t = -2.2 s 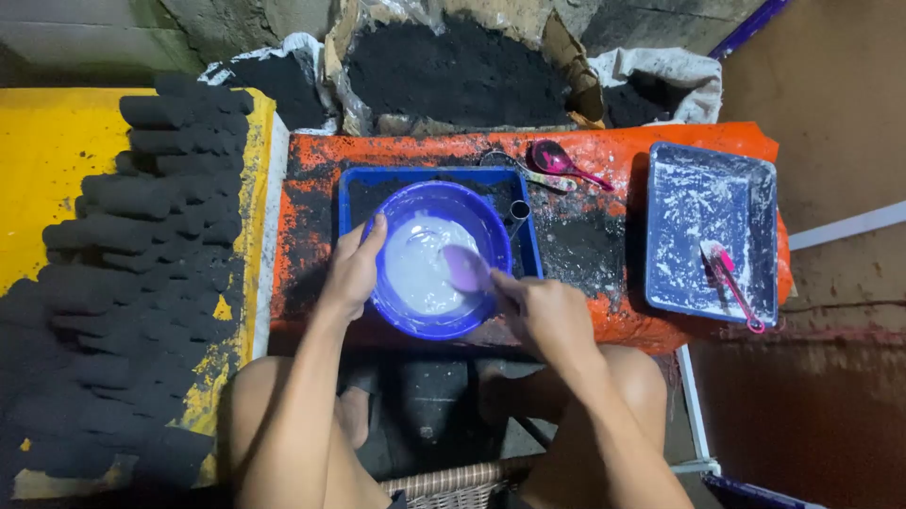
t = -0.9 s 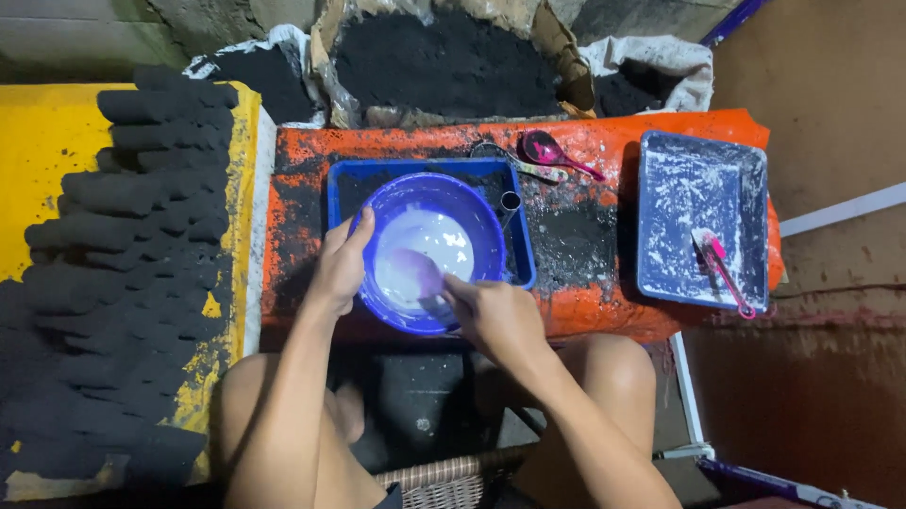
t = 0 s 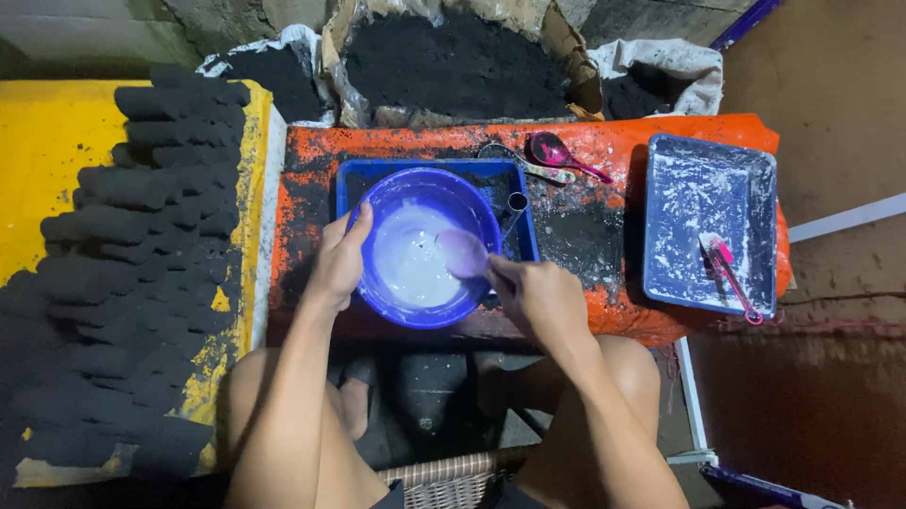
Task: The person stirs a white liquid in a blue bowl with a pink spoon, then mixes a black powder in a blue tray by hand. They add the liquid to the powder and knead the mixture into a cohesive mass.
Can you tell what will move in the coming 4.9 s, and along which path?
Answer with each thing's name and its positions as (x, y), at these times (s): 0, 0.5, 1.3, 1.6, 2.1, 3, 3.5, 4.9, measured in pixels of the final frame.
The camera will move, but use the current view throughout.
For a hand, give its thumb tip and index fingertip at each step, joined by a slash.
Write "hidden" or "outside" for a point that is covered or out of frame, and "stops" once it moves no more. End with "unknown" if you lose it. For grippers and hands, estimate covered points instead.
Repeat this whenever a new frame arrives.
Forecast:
round blue plastic bowl: (423, 247) (423, 247) (434, 249) (442, 254) (427, 232) (433, 240) stops
light pink plastic spoon: (480, 263) (482, 263) (453, 265) (432, 269) (619, 219) (689, 311) (490, 262) (492, 247)
left hand: (369, 191)/(396, 215) (371, 192)/(398, 220) (387, 196)/(411, 226) (400, 207)/(420, 223) (369, 187)/(397, 210) (371, 192)/(399, 208) (373, 184)/(399, 212) (375, 187)/(405, 214)
right hand: (497, 282)/(486, 263) (499, 281)/(492, 264) (468, 281)/(462, 265) (443, 288)/(438, 272) (624, 243)/(628, 228) (709, 340)/(709, 319) (515, 279)/(501, 267) (504, 267)/(501, 260)

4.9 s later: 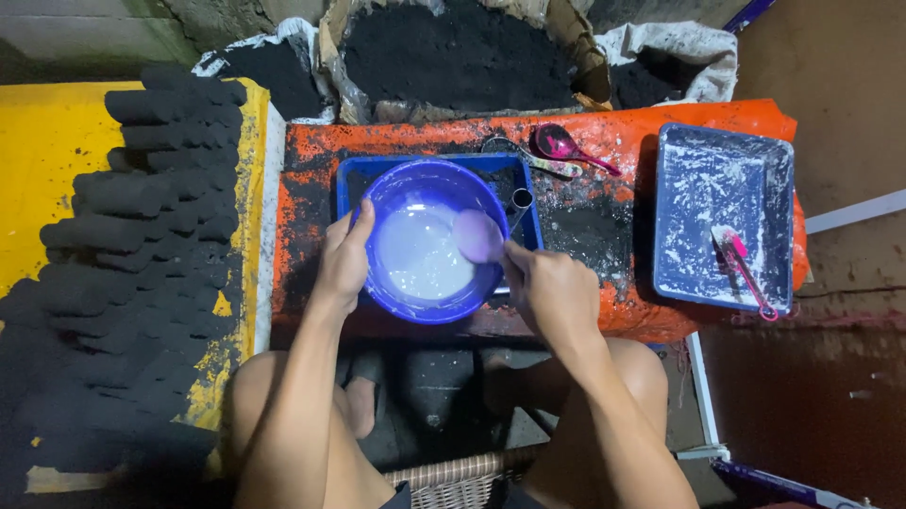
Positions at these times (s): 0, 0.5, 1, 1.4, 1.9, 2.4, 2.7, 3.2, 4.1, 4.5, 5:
round blue plastic bowl: (432, 240) (445, 256) (432, 249) (428, 247) (427, 249) (430, 249) (423, 246) (425, 238) (417, 226) (431, 238) (450, 246)
light pink plastic spoon: (494, 247) (448, 248) (460, 292) (476, 235) (469, 246) (443, 262) (482, 264) (483, 233) (450, 268) (481, 233) (461, 231)
left hand: (371, 190)/(403, 216) (395, 201)/(418, 224) (384, 198)/(411, 223) (378, 195)/(405, 217) (375, 195)/(404, 222) (379, 193)/(403, 227) (370, 193)/(395, 228) (369, 189)/(393, 227) (348, 189)/(383, 218) (372, 195)/(403, 221) (390, 200)/(421, 230)
right hand: (507, 268)/(504, 260) (474, 268)/(459, 251) (483, 307)/(486, 303) (491, 255)/(482, 237) (488, 269)/(479, 254) (464, 276)/(451, 260) (500, 288)/(494, 279) (498, 246)/(490, 232) (464, 279)/(455, 268) (492, 249)/(485, 236) (481, 251)/(467, 235)

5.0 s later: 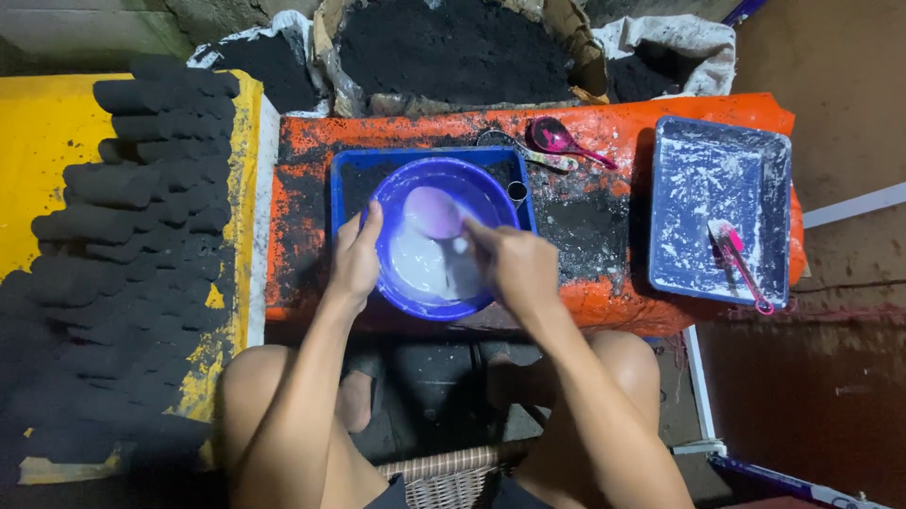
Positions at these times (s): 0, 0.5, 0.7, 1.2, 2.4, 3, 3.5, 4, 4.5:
light pink plastic spoon: (453, 223) (447, 271) (469, 224) (443, 261) (495, 242) (475, 230) (478, 229) (443, 250) (472, 272)
right hand: (472, 244)/(459, 227) (468, 285)/(455, 267) (492, 247)/(476, 227) (465, 273)/(454, 262) (512, 250)/(508, 243) (492, 241)/(483, 230) (490, 246)/(487, 234) (461, 264)/(451, 249) (484, 281)/(481, 272)

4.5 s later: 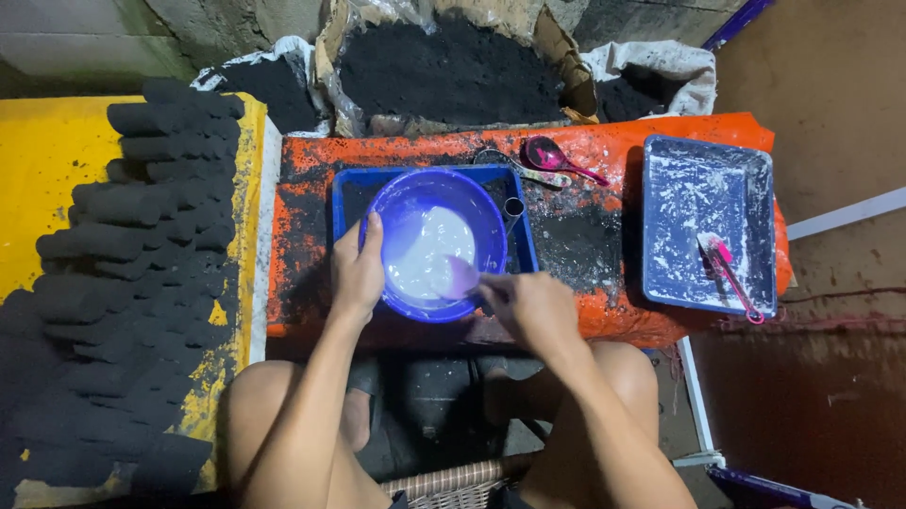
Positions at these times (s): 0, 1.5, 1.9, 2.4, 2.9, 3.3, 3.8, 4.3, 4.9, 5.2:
round blue plastic bowl: (433, 245) (448, 247) (449, 246) (457, 257) (442, 250) (446, 258) (426, 246) (441, 250) (447, 250) (432, 237)
light pink plastic spoon: (471, 284) (441, 283) (443, 284) (455, 251) (435, 268) (473, 235) (461, 283) (492, 234) (472, 234) (479, 270)
left hand: (379, 206)/(403, 234) (392, 205)/(412, 245) (390, 203)/(411, 244) (399, 219)/(415, 253) (385, 215)/(407, 248) (397, 213)/(410, 251) (378, 208)/(397, 233) (381, 207)/(403, 241) (388, 207)/(405, 243) (372, 201)/(399, 233)
right hand: (484, 293)/(480, 284) (461, 290)/(456, 278) (465, 292)/(460, 283) (464, 266)/(462, 255) (449, 279)/(443, 266) (491, 247)/(483, 243) (490, 294)/(489, 303) (510, 251)/(499, 236) (483, 248)/(478, 239) (498, 284)/(499, 285)

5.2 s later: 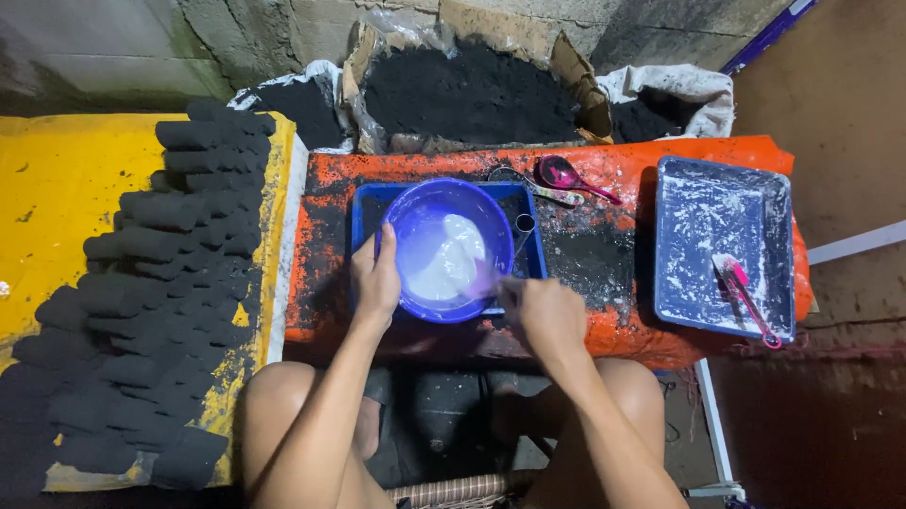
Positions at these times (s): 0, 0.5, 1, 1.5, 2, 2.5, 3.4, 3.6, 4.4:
round blue plastic bowl: (444, 250) (460, 264) (450, 255) (464, 263) (590, 234) (605, 254) stops
light pink plastic spoon: (490, 284) (485, 251) (504, 253) (497, 267) (609, 254) (624, 276) stops
left hand: (390, 216)/(414, 246) (409, 222)/(424, 259) (394, 222)/(422, 241) (412, 225)/(434, 241) (400, 235)/(415, 244) (423, 286)/(403, 275) (440, 250)/(411, 210) (449, 256)/(433, 210) (436, 233)/(422, 251)
right hand: (508, 298)/(509, 300) (499, 268)/(494, 256) (516, 264)/(514, 252) (526, 266)/(526, 260) (638, 269)/(630, 274) (641, 289)/(643, 294) (445, 298)/(460, 242) (436, 306)/(461, 231) (450, 265)/(448, 259)

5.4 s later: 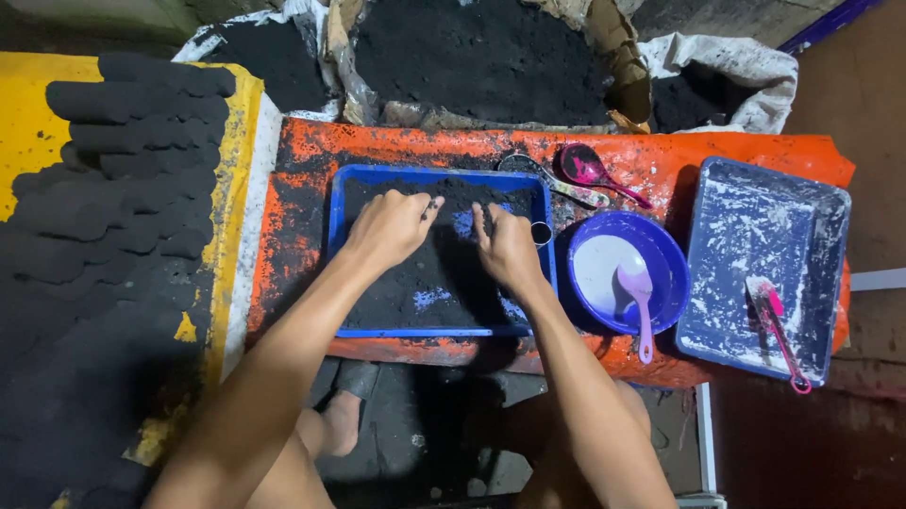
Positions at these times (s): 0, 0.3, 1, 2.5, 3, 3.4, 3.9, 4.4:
left hand: (427, 206)/(421, 220) (426, 220)/(425, 216) (421, 216)/(413, 221) (403, 220)/(394, 220) (359, 200)/(349, 212) (361, 207)/(342, 212) (366, 210)/(348, 208) (362, 212)/(340, 216)
right hand: (478, 208)/(484, 233) (462, 233)/(456, 224) (466, 215)/(471, 237) (393, 275)/(402, 244) (355, 240)/(372, 190) (350, 321)/(356, 280) (355, 312)/(351, 291) (368, 307)/(377, 299)

